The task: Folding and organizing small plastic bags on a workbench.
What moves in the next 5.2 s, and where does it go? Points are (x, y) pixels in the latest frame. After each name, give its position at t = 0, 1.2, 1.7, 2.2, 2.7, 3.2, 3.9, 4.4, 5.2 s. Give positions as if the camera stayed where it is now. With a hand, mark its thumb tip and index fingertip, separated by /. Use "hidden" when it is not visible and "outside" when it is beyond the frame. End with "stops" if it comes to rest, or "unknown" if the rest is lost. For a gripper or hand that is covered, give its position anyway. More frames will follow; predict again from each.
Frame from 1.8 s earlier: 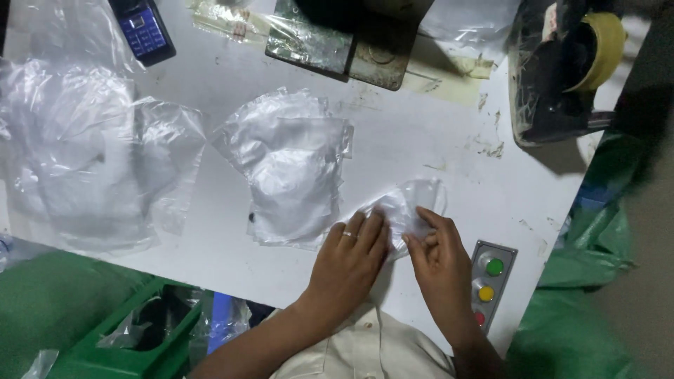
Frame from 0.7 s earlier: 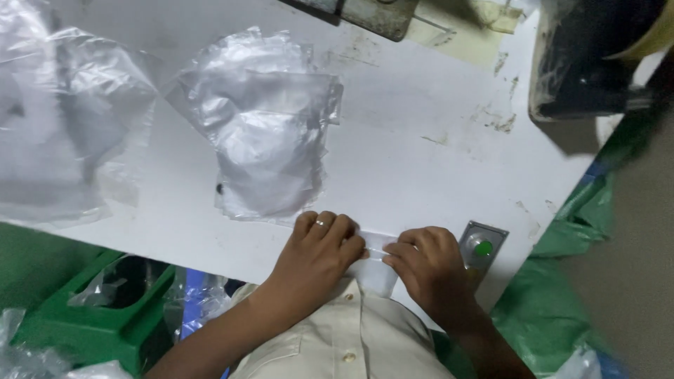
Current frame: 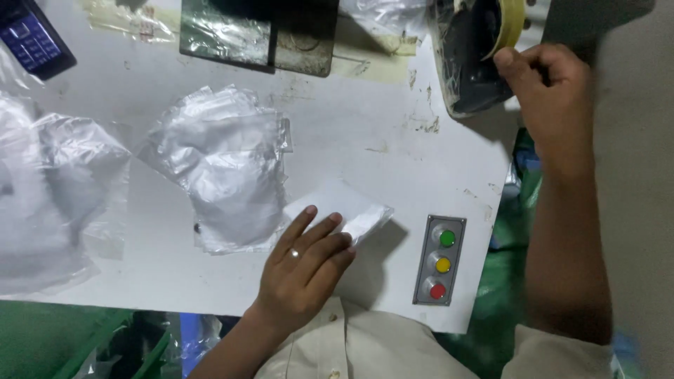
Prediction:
folded packet of plastic bags: (342, 214) (394, 251) (399, 223) stops
bundle of small plastic bags: (226, 171) (226, 171) (227, 163) (214, 170) (203, 184) (234, 199) (291, 308) (290, 238) (278, 235)
left hand: (353, 253)/(349, 256) (326, 257)/(322, 248) (253, 227)/(237, 211) (250, 246)/(231, 216) (200, 233)/(176, 219) (234, 194)/(209, 197) (283, 268)/(251, 290) (182, 257)/(183, 257) (98, 237)/(86, 240)
right hand: (508, 58)/(518, 67) (393, 247)/(411, 225) (258, 141)/(253, 116) (248, 188)/(254, 181) (266, 165)/(276, 136) (263, 225)/(300, 157) (313, 305)/(312, 283) (281, 256)/(285, 241) (274, 245)/(289, 220)

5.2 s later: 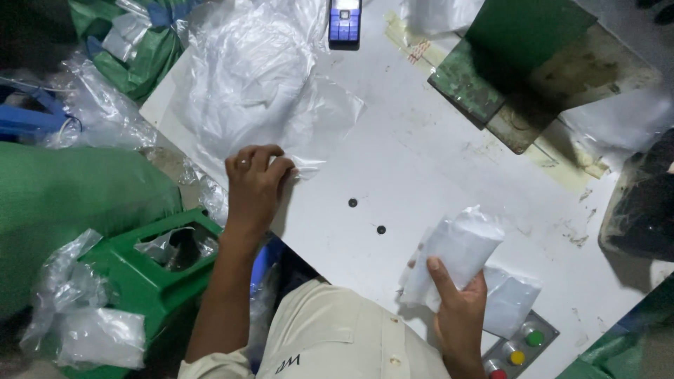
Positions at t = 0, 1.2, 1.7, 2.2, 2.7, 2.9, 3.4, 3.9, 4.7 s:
bundle of small plastic bags: (455, 256) (458, 247) (434, 271) (450, 241) (451, 214) (438, 213) (423, 242) (414, 257) (408, 277)
single clear plastic bag: (311, 137) (412, 205) (419, 208) (437, 222) (441, 205) (429, 204) (424, 242) (416, 256) (411, 277)
left hand: (294, 172)/(287, 169) (422, 207)/(418, 221) (453, 253)/(443, 249) (477, 271)/(473, 261) (442, 241)/(459, 221) (442, 244)/(443, 208) (423, 225)/(425, 223) (417, 239)/(415, 233) (411, 264)/(408, 252)
right hand: (433, 259)/(441, 245) (443, 251)/(454, 239) (421, 271)/(427, 259) (429, 274)/(429, 262) (483, 239)/(489, 224) (446, 231)/(459, 221) (409, 279)/(427, 249) (404, 292)/(422, 264) (425, 272)/(428, 262)

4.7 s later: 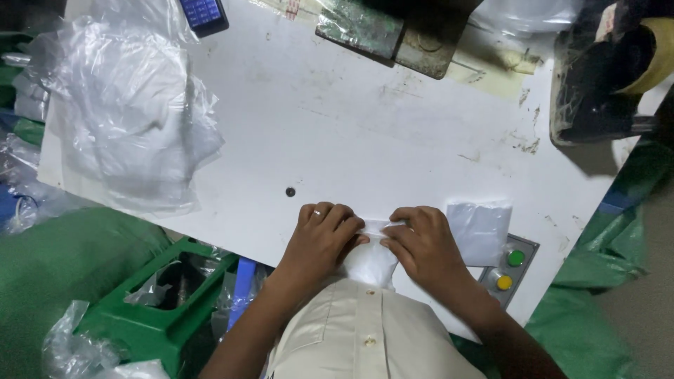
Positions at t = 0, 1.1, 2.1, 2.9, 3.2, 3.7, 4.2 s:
bundle of small plastic bags: (371, 251) (346, 189) (425, 229) (488, 214) stops
bundle of small plastic bags: (527, 15) (527, 15) (527, 15) (527, 15) outside (577, 126) (438, 250)
bundle of small plastic bags: outside outside outside outside outside outside (348, 166)
single clear plastic bag: (371, 251) (352, 194) (430, 233) hidden hidden hidden hidden
left hand: (365, 239)/(361, 227) (356, 218)/(352, 224) (414, 223)/(400, 222) outside outside (297, 25)/outside (352, 206)/(316, 158)
right hand: (384, 241)/(385, 230) (656, 92)/(655, 104) (425, 220)/(444, 206) (584, 42)/(565, 42) outside (583, 143)/(633, 130) (455, 322)/(464, 301)

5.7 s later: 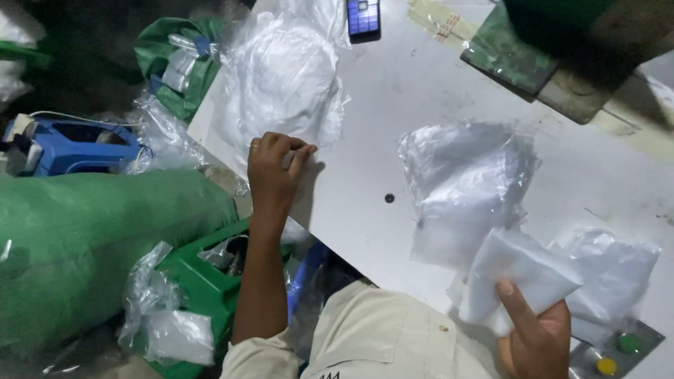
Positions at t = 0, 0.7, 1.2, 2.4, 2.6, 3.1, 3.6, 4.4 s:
bundle of small plastic bags: (516, 279) (525, 284) (500, 263) (442, 267) (429, 263) (392, 213) (368, 202) (378, 264)
single clear plastic bag: (311, 121) (347, 144) (420, 229) (386, 204) (368, 206) (386, 212) (368, 203) (381, 266)
left hand: (308, 145)/(300, 146) (345, 176)/(348, 173) (402, 201)/(400, 216) (427, 243)/(420, 233) (415, 230)/(413, 224) (403, 236)/(397, 225) (382, 226)/(371, 208) (378, 251)/(373, 242)
right hand: (503, 282)/(516, 257) (500, 283)/(523, 262) (473, 259)/(480, 248) (422, 239)/(438, 210) (418, 230)/(427, 218) (417, 225)/(413, 221) (393, 211)/(402, 189) (390, 259)/(394, 243)

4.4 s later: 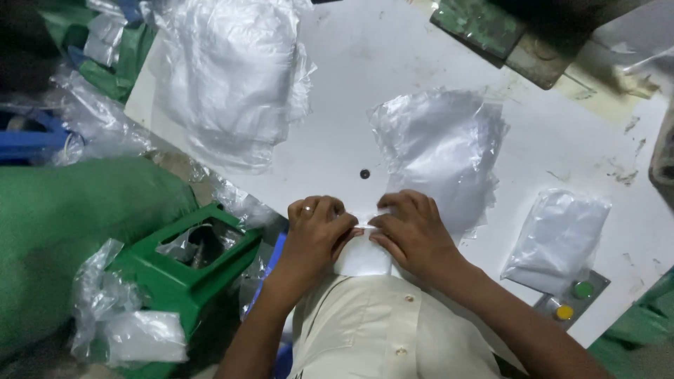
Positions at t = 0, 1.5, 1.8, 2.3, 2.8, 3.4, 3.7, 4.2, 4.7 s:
folded packet of plastic bags: (537, 281) (537, 281) (537, 281) (537, 281) (537, 281) (537, 281) (537, 281) (529, 280) outside
bundle of small plastic bags: (558, 235) (558, 235) (558, 235) (570, 243) (560, 254) (589, 269) (561, 287) (528, 265) outside
bundle of small plastic bags: (363, 248) (583, 201) (591, 221) outside outside (657, 331) (582, 309) (545, 260) outside
single clear plastic bag: (363, 248) (583, 201) (591, 221) hidden hidden hidden hidden hidden hidden
left hand: (359, 234)/(352, 225) (597, 226)/(591, 227) (604, 237)/(596, 235) (573, 231)/(567, 197) (564, 229)/(546, 220) (586, 250)/(591, 242) (560, 287)/(584, 285) (491, 208)/(488, 196) (444, 157)/(395, 118)
right hand: (371, 241)/(373, 224) outside/(665, 234) (603, 230)/(596, 235) outside outside outside (591, 320)/(610, 304) (538, 267)/(600, 248) outside

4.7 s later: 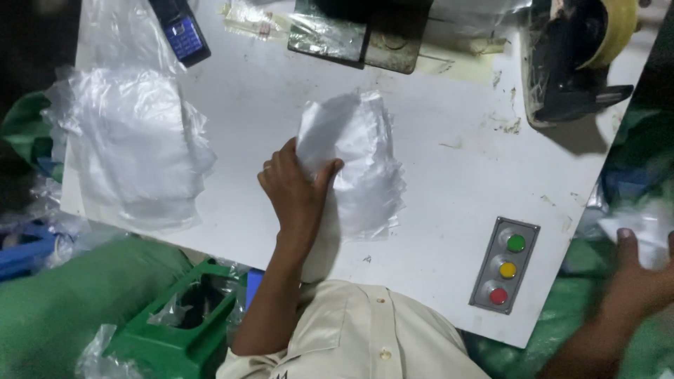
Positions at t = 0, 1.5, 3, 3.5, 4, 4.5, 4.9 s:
bundle of small plastic bags: (353, 158) (373, 262) (391, 223) (370, 232) (387, 214) (395, 215) (393, 219)
single clear plastic bag: hidden hidden (340, 226) (325, 196) (373, 208) (395, 210) (393, 218)
left hand: (345, 164)/(294, 141) (333, 253)/(319, 225) (316, 194)/(325, 213) (366, 220)/(361, 214) (413, 247)/(407, 234) (392, 226)/(384, 202) (376, 210)/(384, 202)
right hand: (626, 228)/(673, 234) (384, 269)/(379, 269) (368, 237)/(372, 221) (374, 243)/(367, 219) (414, 225)/(407, 236) (406, 224)/(418, 206) (379, 278)/(381, 252)

